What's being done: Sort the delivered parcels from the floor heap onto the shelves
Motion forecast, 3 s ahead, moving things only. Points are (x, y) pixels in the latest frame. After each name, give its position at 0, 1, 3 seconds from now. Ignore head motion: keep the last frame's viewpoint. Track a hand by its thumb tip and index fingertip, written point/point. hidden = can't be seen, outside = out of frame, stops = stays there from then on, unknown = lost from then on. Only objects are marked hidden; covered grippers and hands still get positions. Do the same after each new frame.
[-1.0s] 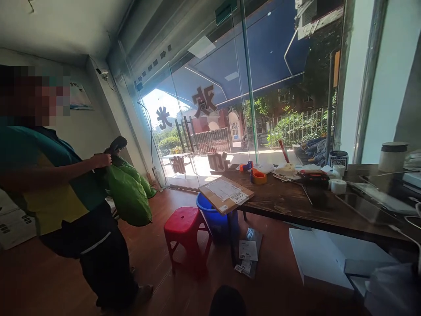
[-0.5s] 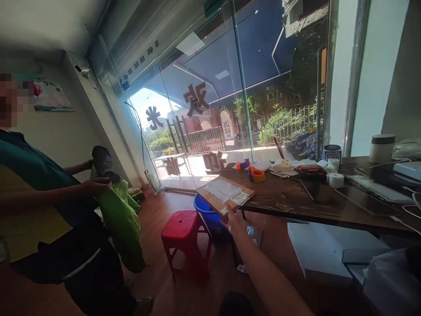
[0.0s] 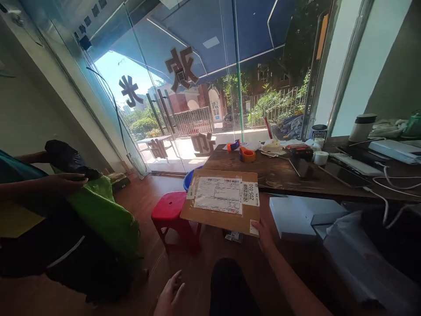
flat cardboard mailer with shipping label: (222, 201) (215, 230) (218, 233)
left hand: (185, 283)/(183, 273) (163, 283)/(161, 267) (166, 282)/(165, 267)
right hand: (252, 221)/(250, 213) (263, 254)/(256, 237) (265, 254)/(259, 241)

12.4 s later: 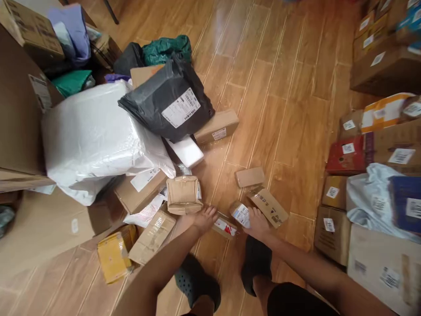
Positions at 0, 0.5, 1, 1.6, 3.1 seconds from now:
small narrow box with red and white tape: (224, 226) (222, 215) (231, 211) (230, 211) hidden
small medicine carton with Chinese print: (241, 214) (243, 216) (234, 226) (231, 224) (233, 243)
small flat brown box with black print: (270, 207) (270, 207) (261, 199) (241, 197) (219, 222)
small plain brown box: (250, 177) (250, 177) (250, 177) (250, 177) (147, 273)
long taped brown box: (153, 237) (153, 237) (153, 237) (153, 237) (164, 231)
left hand: (212, 219)/(221, 214) (220, 218)/(214, 201) (224, 234)/(224, 213) (220, 223)/(222, 210) (156, 249)/(149, 227)
right hand: (245, 225)/(247, 208) (250, 220)/(243, 199) (260, 212)/(272, 190) (252, 208)/(248, 187) (217, 220)/(208, 208)

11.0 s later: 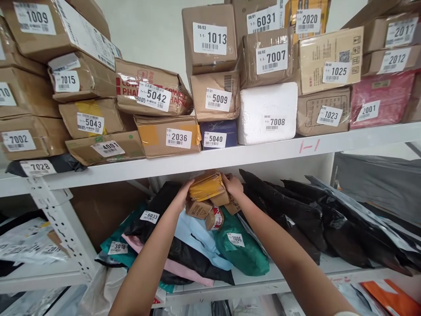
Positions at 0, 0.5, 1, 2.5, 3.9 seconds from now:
yellow taped parcel: (207, 187) (210, 187) (208, 186) (234, 179) (234, 179)
left hand: (195, 178)/(196, 179) (206, 188)/(201, 177) (203, 191)/(197, 180) (377, 92)/(406, 51) outside
right hand: (221, 172)/(225, 177) (223, 179)/(222, 178) (222, 188)/(225, 180) outside outside

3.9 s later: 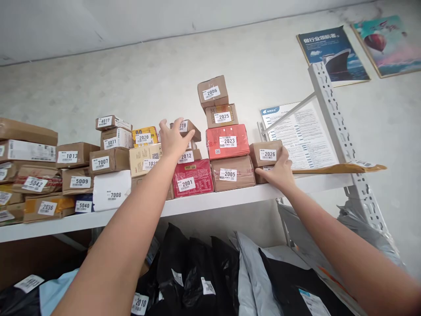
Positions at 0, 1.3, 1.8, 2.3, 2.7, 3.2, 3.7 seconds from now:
brown box labelled 2026: (267, 154) (94, 76) (140, 110) (143, 114) (145, 116) (141, 118) (132, 118)
flat brown box labelled 2028: (264, 175) hidden (167, 107) (165, 120) (167, 118) (167, 118) (162, 120)
left hand: (192, 132)/(182, 120) (130, 128)/(54, 75) (148, 124)/(135, 97) unknown

